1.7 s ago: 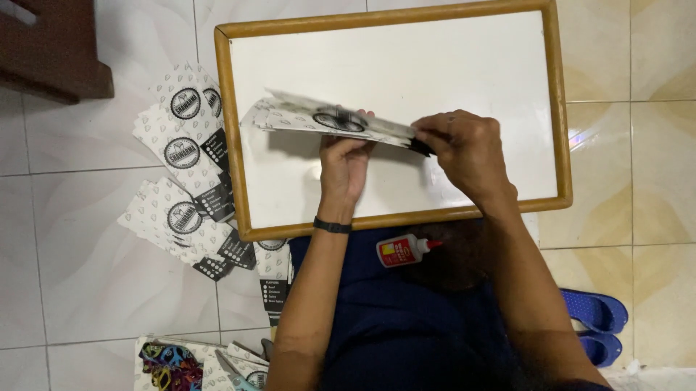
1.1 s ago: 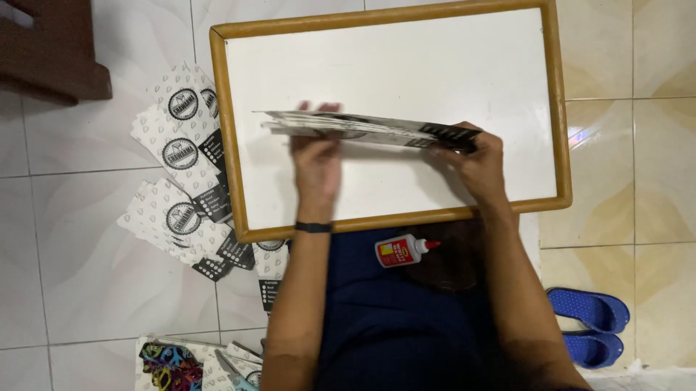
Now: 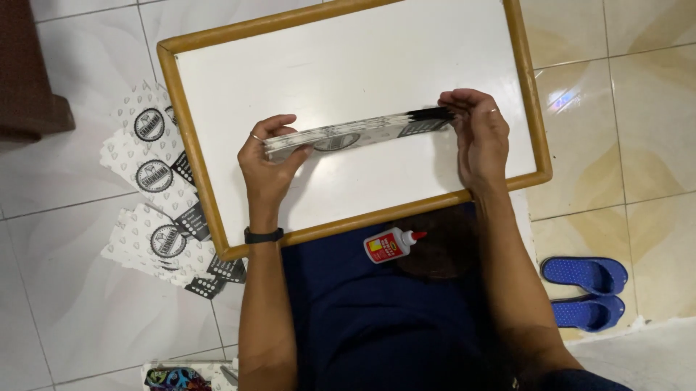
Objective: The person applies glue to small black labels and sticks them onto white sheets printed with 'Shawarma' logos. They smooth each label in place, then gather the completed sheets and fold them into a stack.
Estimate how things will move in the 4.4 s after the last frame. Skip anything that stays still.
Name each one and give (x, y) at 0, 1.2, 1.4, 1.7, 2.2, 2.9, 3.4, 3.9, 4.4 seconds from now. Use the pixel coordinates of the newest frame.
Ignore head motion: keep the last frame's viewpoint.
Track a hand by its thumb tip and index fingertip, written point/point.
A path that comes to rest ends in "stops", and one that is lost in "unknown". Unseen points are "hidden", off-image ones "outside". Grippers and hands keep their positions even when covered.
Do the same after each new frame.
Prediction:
left hand: (310, 149)/(291, 118) (319, 154)/(304, 135) (331, 162)/(309, 134) (330, 160)/(309, 134) (324, 158)/(306, 136) (321, 159)/(302, 139) (324, 159)/(302, 141) (325, 161)/(309, 141) (322, 160)/(311, 145)
right hand: (482, 102)/(457, 92) (458, 116)/(459, 109) (450, 119)/(454, 107) (454, 113)/(456, 104) (459, 105)/(459, 96) (451, 113)/(457, 103) (449, 123)/(459, 103) (460, 115)/(461, 99) (461, 142)/(460, 91)

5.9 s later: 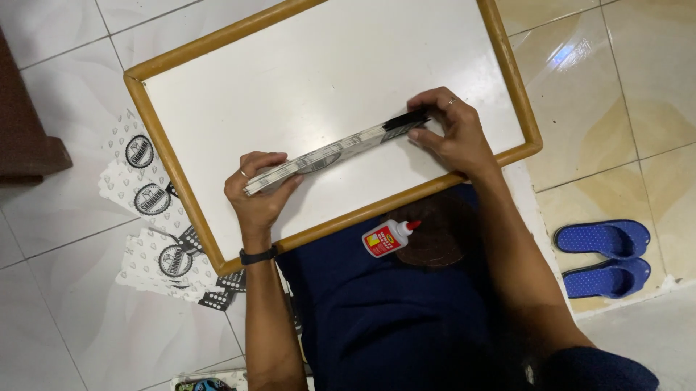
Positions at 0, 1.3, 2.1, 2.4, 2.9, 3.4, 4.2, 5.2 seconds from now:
stack of white Shawarma paper sleeves: (339, 151) (385, 168) (351, 186) (351, 185) (356, 184) (359, 183) (355, 181) (369, 139)
left hand: (304, 175)/(284, 161) (298, 176)/(246, 139) (412, 155)/(410, 181) (417, 160)/(413, 188) (433, 172)/(422, 179) (421, 159)/(423, 184) (446, 176)/(427, 150) (283, 175)/(249, 161)
right hand: (411, 134)/(410, 103) (449, 143)/(465, 97) (432, 165)/(425, 162) (444, 169)/(447, 181) (429, 170)/(433, 169) (446, 163)/(432, 167) (424, 171)/(431, 133) (441, 129)/(446, 120)

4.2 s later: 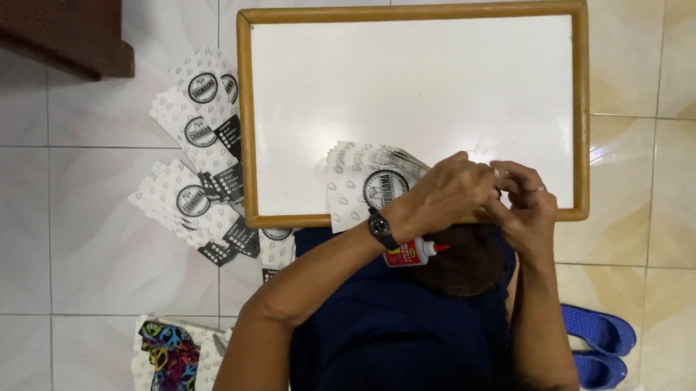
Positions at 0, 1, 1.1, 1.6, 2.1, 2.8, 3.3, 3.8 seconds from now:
stack of white Shawarma paper sleeves: (405, 185) (431, 152) (438, 133) (192, 151) (195, 211) stops
fanned stack of white Shawarma paper sleeves: (210, 100) (210, 100) (210, 100) (210, 100) (210, 100) (215, 103) (215, 138) (215, 135)
left hand: (506, 206)/(496, 177) (356, 152)/(332, 128) (338, 155)/(312, 133) (213, 191)/(187, 182) (192, 221)/(170, 229) (257, 108)/(217, 101) (209, 160)/(188, 146) (203, 167)/(192, 147)
right hand: (480, 197)/(500, 165) (500, 167)/(508, 161) (495, 169)/(507, 162) (393, 185)/(394, 169) (415, 171)/(414, 162) (414, 171)/(415, 164) stops

